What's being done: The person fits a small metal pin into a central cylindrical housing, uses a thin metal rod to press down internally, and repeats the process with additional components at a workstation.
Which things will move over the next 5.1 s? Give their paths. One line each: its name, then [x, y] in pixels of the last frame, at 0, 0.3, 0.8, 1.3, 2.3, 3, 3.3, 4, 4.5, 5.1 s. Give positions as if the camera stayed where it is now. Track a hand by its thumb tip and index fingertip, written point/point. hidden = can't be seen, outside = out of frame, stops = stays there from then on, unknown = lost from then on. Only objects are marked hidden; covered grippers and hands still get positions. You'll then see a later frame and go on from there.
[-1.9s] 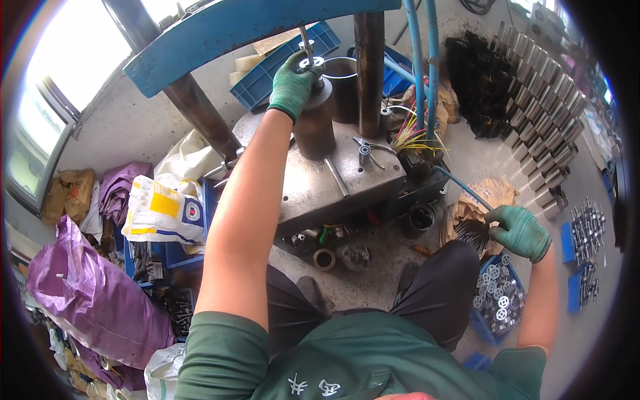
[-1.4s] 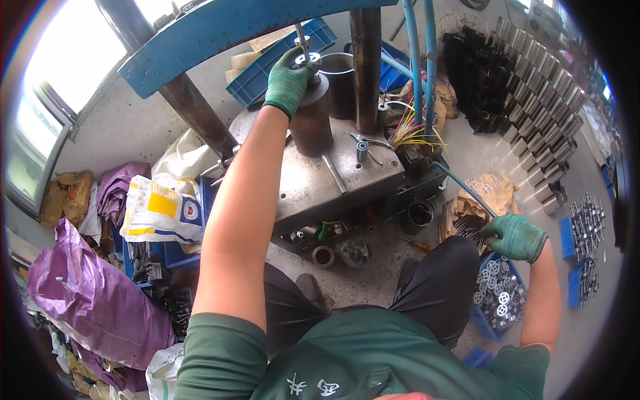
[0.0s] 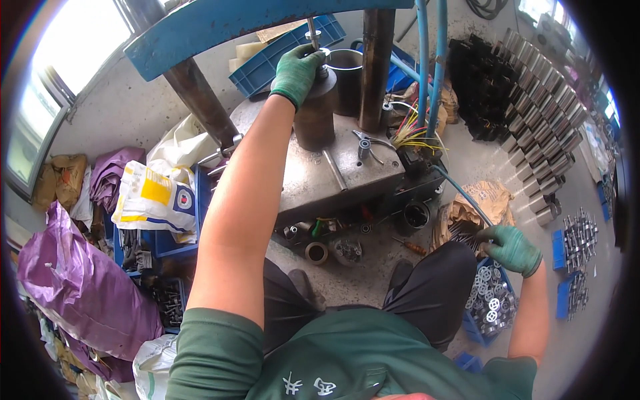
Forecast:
press lever with ball knob: [465, 198] [467, 194] [488, 159] [480, 142] [483, 190] stops
steel shaft with gear wheel: [316, 50] [317, 50] [319, 52] [320, 47] [464, 226] hidden hidden hidden hidden hidden
steel shaft with gear wheel: hidden hidden hidden hidden [228, 150] [229, 148] [256, 135] [241, 152] [324, 170] [323, 169]
left hand: [324, 54]/[325, 49] [325, 54]/[324, 49] [331, 56]/[327, 50] [330, 66]/[317, 45] [360, 211]/[356, 187] [208, 158]/[215, 154] [233, 148]/[233, 142] [247, 152]/[247, 152] [331, 168]/[326, 163] [331, 178]/[320, 170]
right hand: [489, 246]/[481, 235] [497, 233]/[490, 221] [520, 115]/[522, 105] [504, 86]/[506, 76] [471, 217]/[468, 218] [444, 234]/[444, 227] [492, 277]/[496, 272] [367, 151]/[368, 143] [364, 108]/[364, 98] [332, 71]/[328, 66]

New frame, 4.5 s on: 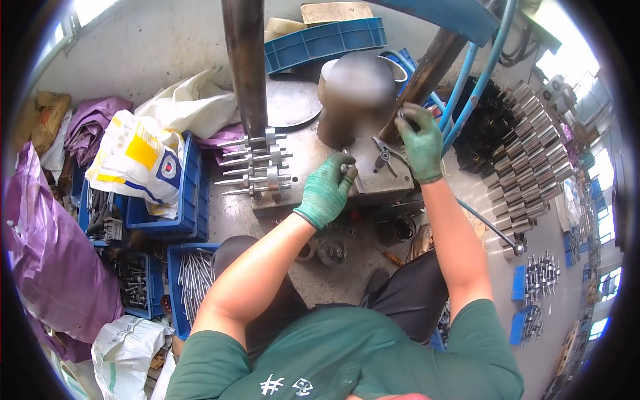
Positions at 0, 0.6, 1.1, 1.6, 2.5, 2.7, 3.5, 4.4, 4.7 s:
press lever with ball knob: [482, 219] [482, 219] [482, 219] [482, 219] [482, 219] [476, 209] [465, 219] stops
steel shaft with gear wheel: [345, 170] [336, 168] [320, 173] [354, 53] [361, 48] [369, 48] stops
left hand: [355, 170]/[349, 164] [344, 179]/[333, 168] [331, 166]/[330, 169] [375, 73]/[363, 46] [375, 60]/[365, 41] [384, 62]/[374, 40] stops
right hand: [399, 121]/[403, 112] [374, 75]/[369, 68] [398, 166]/[403, 165] [381, 205]/[377, 201] [431, 223]/[429, 210] [484, 231]/[481, 213] [477, 265]/[474, 256] stops

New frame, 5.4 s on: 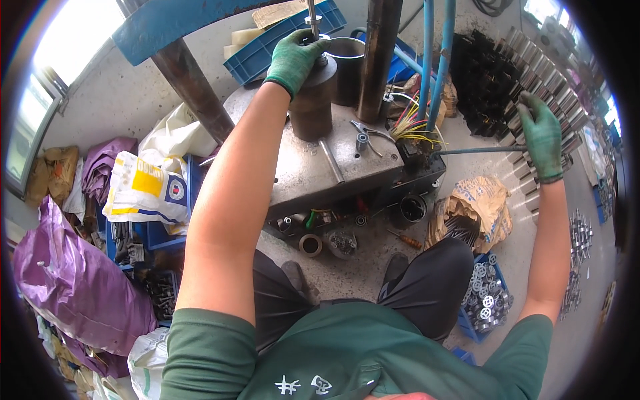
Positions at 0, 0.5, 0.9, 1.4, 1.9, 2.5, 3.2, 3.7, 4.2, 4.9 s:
press lever with ball knob: [485, 150] [467, 192] [468, 192] [468, 190] [469, 184] [479, 137] [495, 197] stops
steel shaft with gear wheel: [315, 36] [314, 38] [315, 37] [316, 37] [316, 37] [310, 40] [378, 236] [483, 244] [468, 366] hidden
left hand: [329, 42]/[324, 37] [329, 42]/[322, 39] [329, 42]/[319, 35] [330, 42]/[321, 37] [321, 34]/[322, 33] [322, 52]/[315, 36] [369, 250]/[381, 227] [346, 236]/[358, 216] [316, 222]/[321, 200] [235, 197]/[245, 204]
right hand: [521, 104]/[522, 92] [492, 243]/[485, 232] [492, 246]/[486, 238] [495, 241]/[488, 234] [505, 216]/[501, 204] [510, 73]/[512, 67] [371, 256]/[381, 209] [477, 236]/[477, 236] [484, 387]/[501, 370] [419, 202]/[414, 185]

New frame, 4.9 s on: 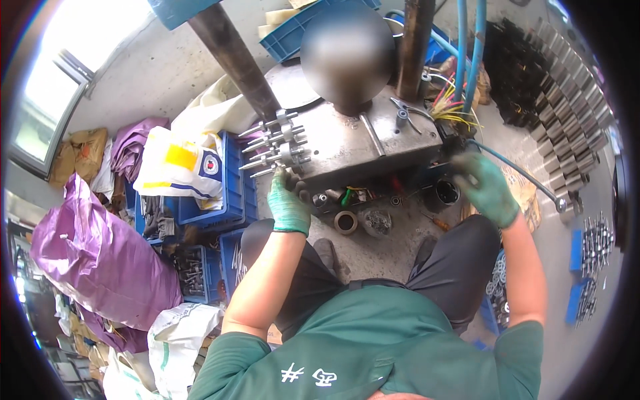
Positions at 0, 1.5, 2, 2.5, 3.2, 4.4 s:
press lever with ball knob: [518, 170] [518, 170] [518, 170] [518, 170] [518, 170] [504, 176]
steel shaft with gear wheel: [293, 184] [355, 144] [355, 150] [321, 130] [347, 14] [358, 14]
left hand: [276, 167]/[286, 174] [360, 153]/[356, 135] [362, 150]/[356, 143] [339, 141]/[334, 123] [359, 25]/[349, 7] [373, 20]/[359, 5]
right hand: [460, 180]/[456, 162] [369, 40]/[369, 32] [370, 36]/[370, 26] [404, 192]/[402, 179] [406, 196]/[401, 184] [518, 236]/[516, 228]

